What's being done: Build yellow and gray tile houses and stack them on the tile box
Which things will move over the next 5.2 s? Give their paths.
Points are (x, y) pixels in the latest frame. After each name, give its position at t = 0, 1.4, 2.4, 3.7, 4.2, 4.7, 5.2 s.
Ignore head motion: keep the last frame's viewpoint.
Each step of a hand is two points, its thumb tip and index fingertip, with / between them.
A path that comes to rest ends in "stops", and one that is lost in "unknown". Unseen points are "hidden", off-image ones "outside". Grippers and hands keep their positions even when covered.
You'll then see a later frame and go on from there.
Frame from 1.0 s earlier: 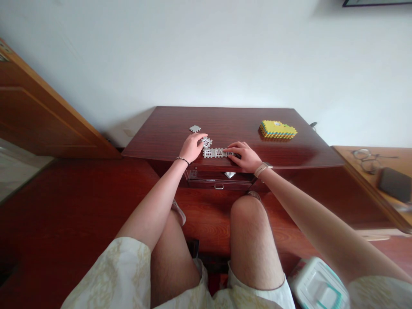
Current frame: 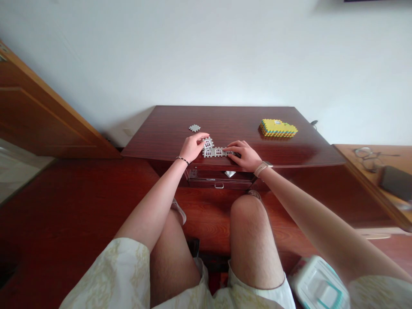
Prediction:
left hand: (205, 142)/(210, 136) (206, 141)/(212, 138) (206, 142)/(211, 142) (214, 158)/(212, 144) (214, 158)/(213, 144) (214, 156)/(213, 144) (214, 156)/(214, 148)

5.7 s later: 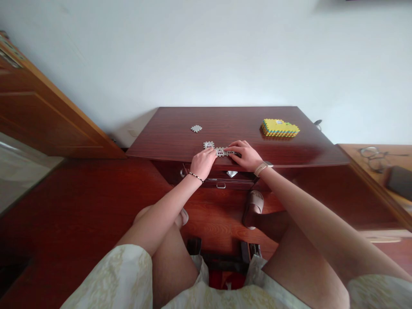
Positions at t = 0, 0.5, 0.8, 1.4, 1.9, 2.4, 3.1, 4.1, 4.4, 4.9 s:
plain gray foam tile: (196, 129) (196, 129) (196, 129) (196, 129) (197, 128) (195, 133) (196, 137) (200, 136) (212, 140) (219, 143)
left hand: (216, 156)/(218, 155) (217, 155)/(220, 154) (217, 154)/(220, 154) (202, 141)/(200, 135) (202, 139)/(203, 136) (199, 144)/(200, 139) (197, 142)/(196, 138) (197, 140)/(200, 130) (209, 143)/(213, 134) (213, 144)/(220, 137)

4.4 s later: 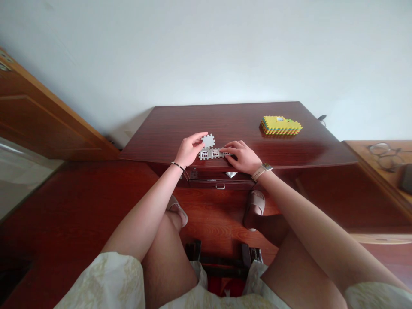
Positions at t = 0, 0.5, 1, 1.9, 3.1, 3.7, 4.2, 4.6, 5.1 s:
plain gray foam tile: (208, 141) (215, 144) stops
left hand: (204, 145)/(209, 134) (209, 146)/(216, 138) (209, 145)/(217, 139) (208, 146)/(216, 139) (218, 159)/(213, 138) (219, 159)/(215, 141) (219, 158)/(216, 142) (219, 158)/(215, 142) (215, 158)/(211, 142)

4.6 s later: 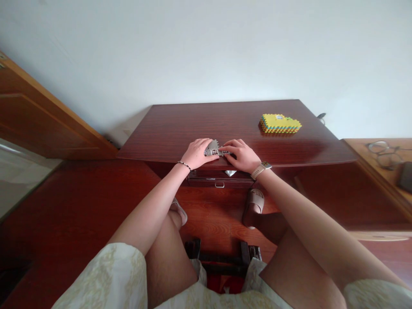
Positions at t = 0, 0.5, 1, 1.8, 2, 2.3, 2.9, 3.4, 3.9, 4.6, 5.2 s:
left hand: (217, 157)/(214, 141) (214, 156)/(210, 141) (213, 157)/(211, 144) (214, 156)/(211, 145) (215, 156)/(213, 145) (216, 156)/(215, 145) (214, 156)/(214, 151) (214, 155)/(217, 148) (217, 155)/(219, 147) (217, 155)/(216, 151) (217, 155)/(216, 146)

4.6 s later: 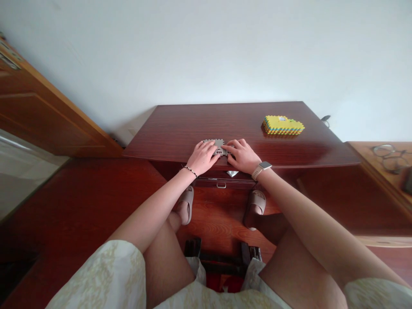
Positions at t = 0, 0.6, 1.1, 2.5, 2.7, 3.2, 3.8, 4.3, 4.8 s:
left hand: (219, 155)/(218, 151) (219, 155)/(218, 146) (211, 150)/(206, 141) (213, 147)/(212, 141) (215, 148)/(212, 142) (221, 149)/(219, 146) stops
right hand: (229, 155)/(221, 147) (228, 155)/(221, 145) (229, 156)/(224, 141) (230, 146)/(229, 132) (230, 146)/(229, 134) (228, 147)/(229, 145) (226, 148)/(228, 147) (231, 151)/(232, 144) (230, 153)/(229, 142)

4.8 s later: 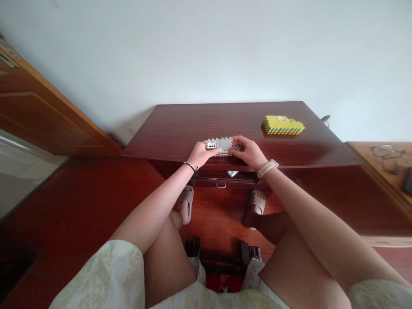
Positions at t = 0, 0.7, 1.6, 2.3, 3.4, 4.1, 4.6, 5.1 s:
gray foam tile with window print: (211, 144) (211, 145) (210, 145) (210, 144) (212, 132) (222, 124) (268, 114) (272, 120)
plain gray foam tile: (225, 143) (223, 143) (223, 142) (223, 142) (225, 129) (235, 124) (282, 114) (283, 120)
strip of joined gray window tiles: (225, 153) (224, 152) (224, 152) (224, 152) (227, 141) (237, 135) (281, 125) (283, 127)
left hand: (222, 150)/(220, 148) (219, 154)/(217, 150) (219, 154)/(218, 151) (219, 154)/(218, 151) (223, 146)/(220, 141) (231, 137)/(226, 135) (226, 139)/(225, 138) (224, 143)/(225, 141)
right hand: (230, 152)/(229, 142) (229, 153)/(228, 147) (229, 151)/(230, 149) (229, 154)/(228, 146) (233, 144)/(239, 132) (239, 137)/(244, 136) (279, 127)/(291, 126) (289, 128)/(298, 129)

